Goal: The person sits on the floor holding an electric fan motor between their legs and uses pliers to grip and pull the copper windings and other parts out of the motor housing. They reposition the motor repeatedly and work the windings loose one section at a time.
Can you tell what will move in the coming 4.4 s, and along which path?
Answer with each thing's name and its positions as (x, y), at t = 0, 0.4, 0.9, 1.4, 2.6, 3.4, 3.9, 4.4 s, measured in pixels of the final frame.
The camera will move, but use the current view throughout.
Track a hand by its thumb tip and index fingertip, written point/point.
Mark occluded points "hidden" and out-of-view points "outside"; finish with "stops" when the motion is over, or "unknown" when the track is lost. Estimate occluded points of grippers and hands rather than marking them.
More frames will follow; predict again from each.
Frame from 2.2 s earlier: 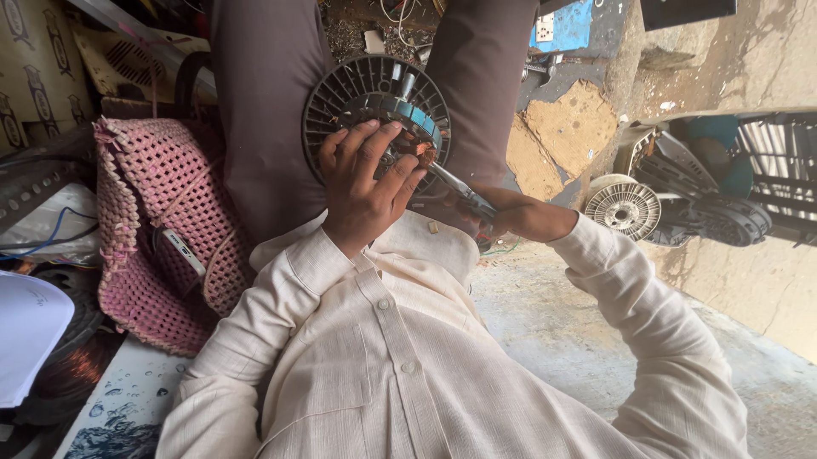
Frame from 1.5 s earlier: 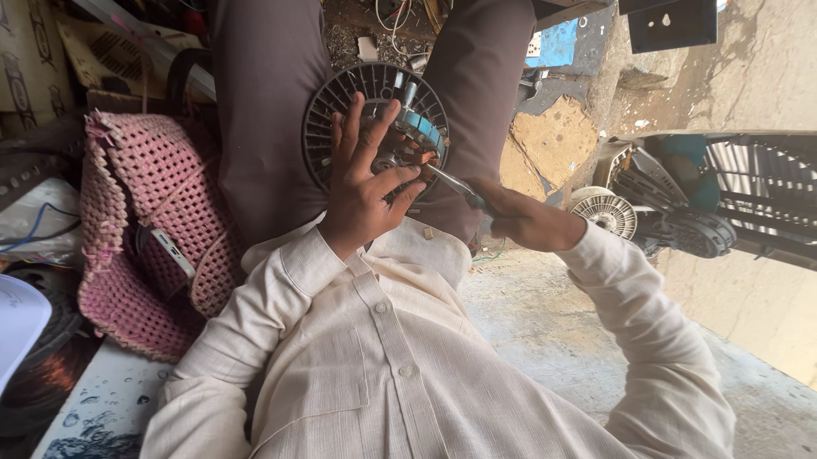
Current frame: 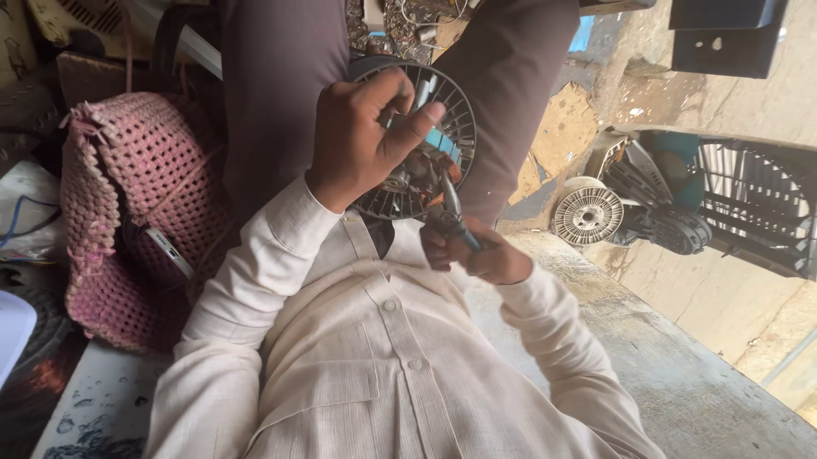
fan motor stator with copper windings and shaft: (416, 150) (435, 202) (446, 227) (448, 212) (452, 225) (445, 143) (443, 145) (437, 143)
blue-handled long-nose pliers: (453, 213) (467, 236) (457, 232) (457, 220) (363, 263) (448, 164) (438, 181) (435, 184)
left hand: (437, 107)/(398, 116) (472, 142)/(420, 135) (468, 150)/(412, 144) (461, 131)/(408, 137) (391, 102)/(406, 105) (425, 69)/(411, 83) (422, 67)/(408, 80) (418, 63)/(405, 80)
right hand: (471, 270)/(444, 241) (492, 281)/(453, 258) (472, 281)/(426, 245) (487, 263)/(437, 238) (396, 315)/(362, 301) (452, 194)/(470, 173) (435, 216)/(436, 202) (441, 230)/(432, 204)

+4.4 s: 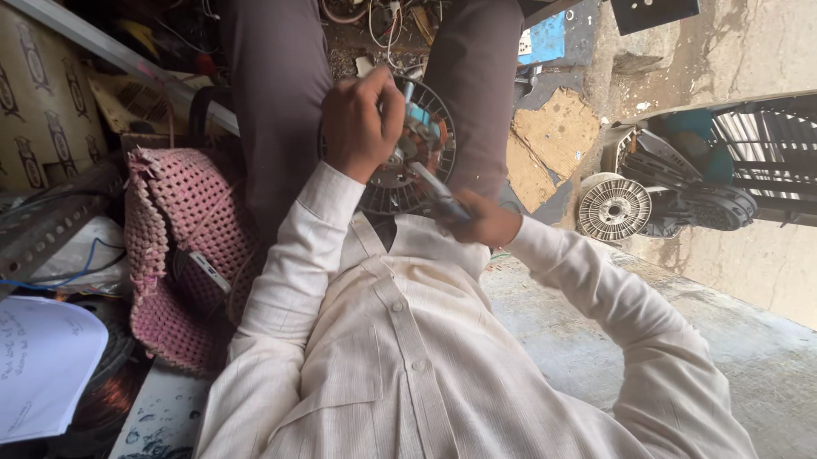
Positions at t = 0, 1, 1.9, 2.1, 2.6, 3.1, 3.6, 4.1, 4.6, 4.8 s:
blue-handled long-nose pliers: (440, 194) outside outside (438, 22) (419, 32) (414, 15) (411, 14) (410, 22) (412, 18) (414, 14)
left hand: (392, 80)/(385, 97) (367, 111)/(364, 134) outside outside (412, 4)/outside outside outside outside outside outside
right hand: (455, 235)/(442, 213) outside (462, 57)/(428, 28) (467, 77)/(428, 53) (426, 84)/(403, 70) (416, 35)/(405, 40) (418, 33)/(406, 38) (409, 41)/(395, 39) (428, 25)/(399, 36) (434, 20)/(402, 47)

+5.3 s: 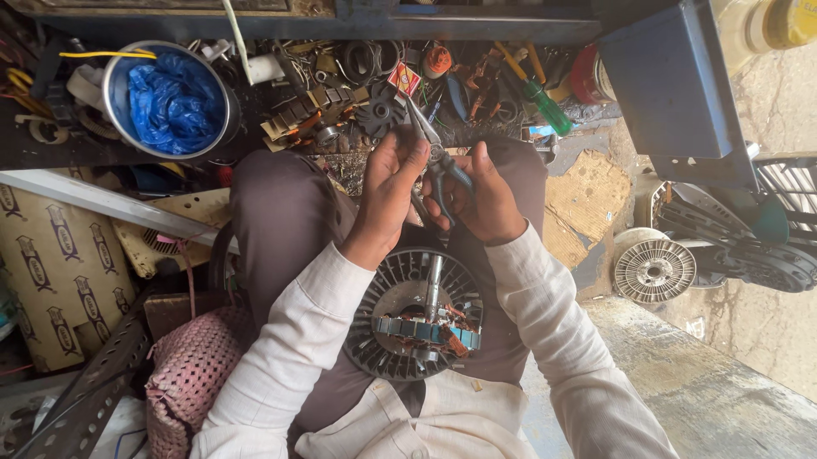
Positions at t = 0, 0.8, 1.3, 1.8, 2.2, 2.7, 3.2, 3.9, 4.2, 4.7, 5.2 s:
fan motor stator with copper windings and shaft: (428, 331) (428, 331) (438, 330) (432, 323) (440, 332) (439, 324) (436, 324) (418, 281) (418, 278) (421, 289) (428, 292)
blue-handled long-nose pliers: (437, 156) (454, 168) (522, 344) (498, 341) (542, 295) (530, 277) (492, 337) (510, 420) stops
left hand: (424, 143)/(430, 142) (444, 129)/(453, 117) (441, 325)/(438, 298) (447, 312)/(447, 302) (449, 314)/(460, 292) (447, 303)/(447, 306) (437, 308)/(438, 304) (428, 226)/(424, 239) (426, 221)/(421, 237) (416, 224)/(413, 246) (418, 232)/(409, 248)
right hand: (487, 145)/(429, 183) (457, 207)/(440, 178) (535, 375)/(514, 343) (518, 366)/(494, 342) (476, 276)/(494, 252) (462, 244)/(481, 227) (483, 322)/(498, 294) (414, 280)/(436, 284) (419, 286)/(433, 289) (433, 291)/(452, 300) (444, 304)/(458, 306)

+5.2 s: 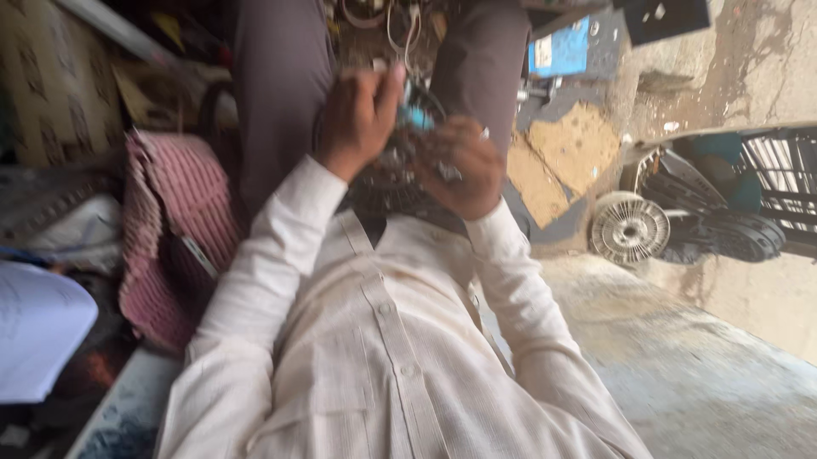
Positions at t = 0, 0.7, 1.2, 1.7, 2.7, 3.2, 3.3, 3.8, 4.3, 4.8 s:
fan motor stator with copper windings and shaft: (403, 130) (407, 130) (406, 134) (400, 137) (389, 179) (386, 200) (388, 200) (391, 200) (390, 197) (384, 162)
blue-handled long-nose pliers: (455, 182) (455, 182) (455, 182) (455, 182) (509, 183) (474, 199) (473, 197) (476, 202) (465, 200) (469, 204)
left hand: (401, 66)/(392, 101) (405, 64)/(398, 99) (413, 85)/(401, 100) (398, 110)/(382, 115) (406, 193)/(394, 164) (410, 229)/(393, 201) (411, 226)/(394, 200) (413, 224)/(400, 208) (412, 225)/(398, 205) (408, 184)/(392, 153)
right hand: (418, 159)/(430, 153) (458, 149)/(465, 138) (495, 23)/(507, 7) (496, 24)/(517, 12) (506, 241)/(485, 220) (505, 249)/(473, 248) (503, 244)/(474, 237) (499, 246)/(484, 256) (483, 240)/(462, 241) (486, 245)/(470, 249)

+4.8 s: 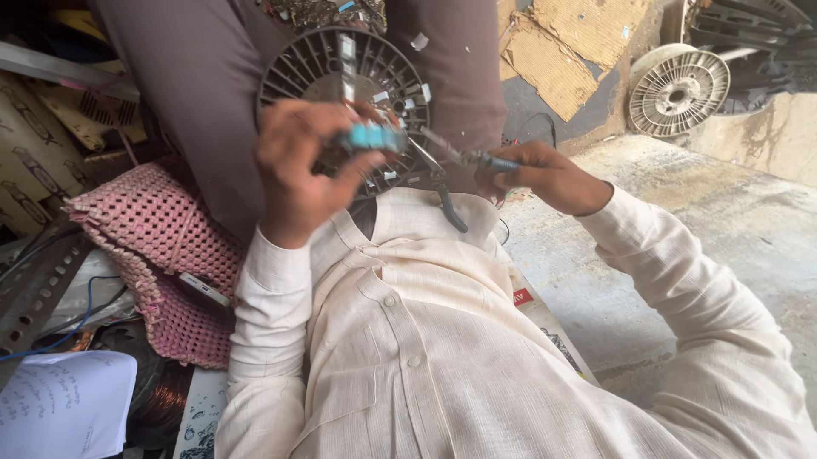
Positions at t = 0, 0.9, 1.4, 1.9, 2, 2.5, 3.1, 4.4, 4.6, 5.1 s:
fan motor stator with copper windings and shaft: (351, 135) (344, 108) (344, 108) (344, 108) (344, 108) (344, 108) (344, 108) (344, 108) (344, 108) (360, 123)
blue-handled long-nose pliers: (460, 166) (440, 175) (443, 168) (438, 159) (433, 156) (437, 168) (423, 169) (441, 194) (468, 182) (466, 128)
left hand: (387, 152)/(355, 124) (431, 200)/(410, 203) (441, 190)/(422, 193) (441, 170)/(407, 179) (439, 169)/(404, 180) (437, 183)/(409, 191) (422, 176)/(387, 177) (436, 198)/(402, 166) (431, 186)/(393, 150) (354, 137)/(347, 84)
right hand: (500, 181)/(483, 189) (461, 181)/(469, 201) (463, 175)/(471, 199) (448, 184)/(437, 185) (444, 186)/(435, 186) (445, 193)/(436, 200) (432, 188)/(420, 194) (454, 232)/(435, 222) (481, 215)/(470, 213) (500, 161)/(478, 158)

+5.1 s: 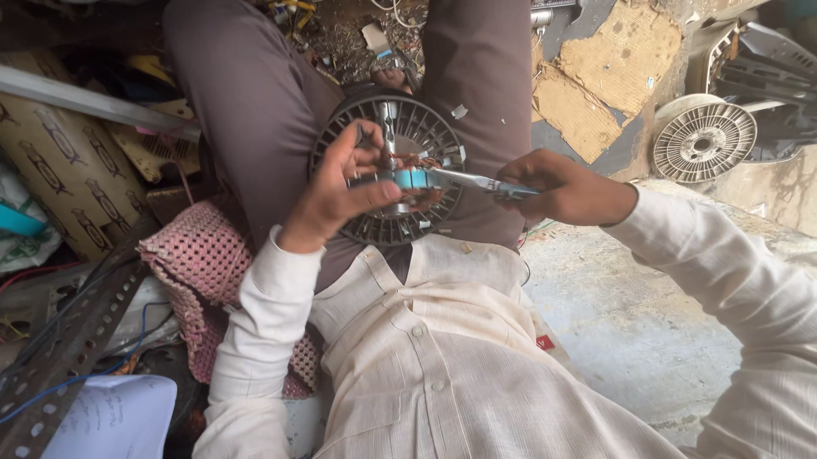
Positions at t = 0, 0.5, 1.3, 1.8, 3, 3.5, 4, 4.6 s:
fan motor stator with copper windings and shaft: (398, 181) (402, 170) (403, 152) (399, 148) (403, 146) (409, 141) (401, 144) (398, 178)
blue-handled long-nose pliers: (495, 186) (498, 204) (495, 180) (467, 183) (470, 209) (467, 193) (499, 63) outside
small tuft of copper wire: hidden hidden hidden hidden (443, 169) (444, 147) (475, 16) hidden
left hand: (394, 196)/(388, 142) (438, 212)/(406, 179) (430, 192)/(411, 167) (433, 189)/(402, 155) (438, 193)/(410, 126) (441, 191)/(415, 138) (432, 194)/(403, 129) (405, 194)/(380, 136)
right hand: (526, 214)/(504, 210) (531, 227)/(522, 211) (523, 206)/(525, 194) (487, 207)/(495, 179) (501, 255)/(475, 231) (482, 247)/(470, 223) (519, 123)/(491, 86) outside

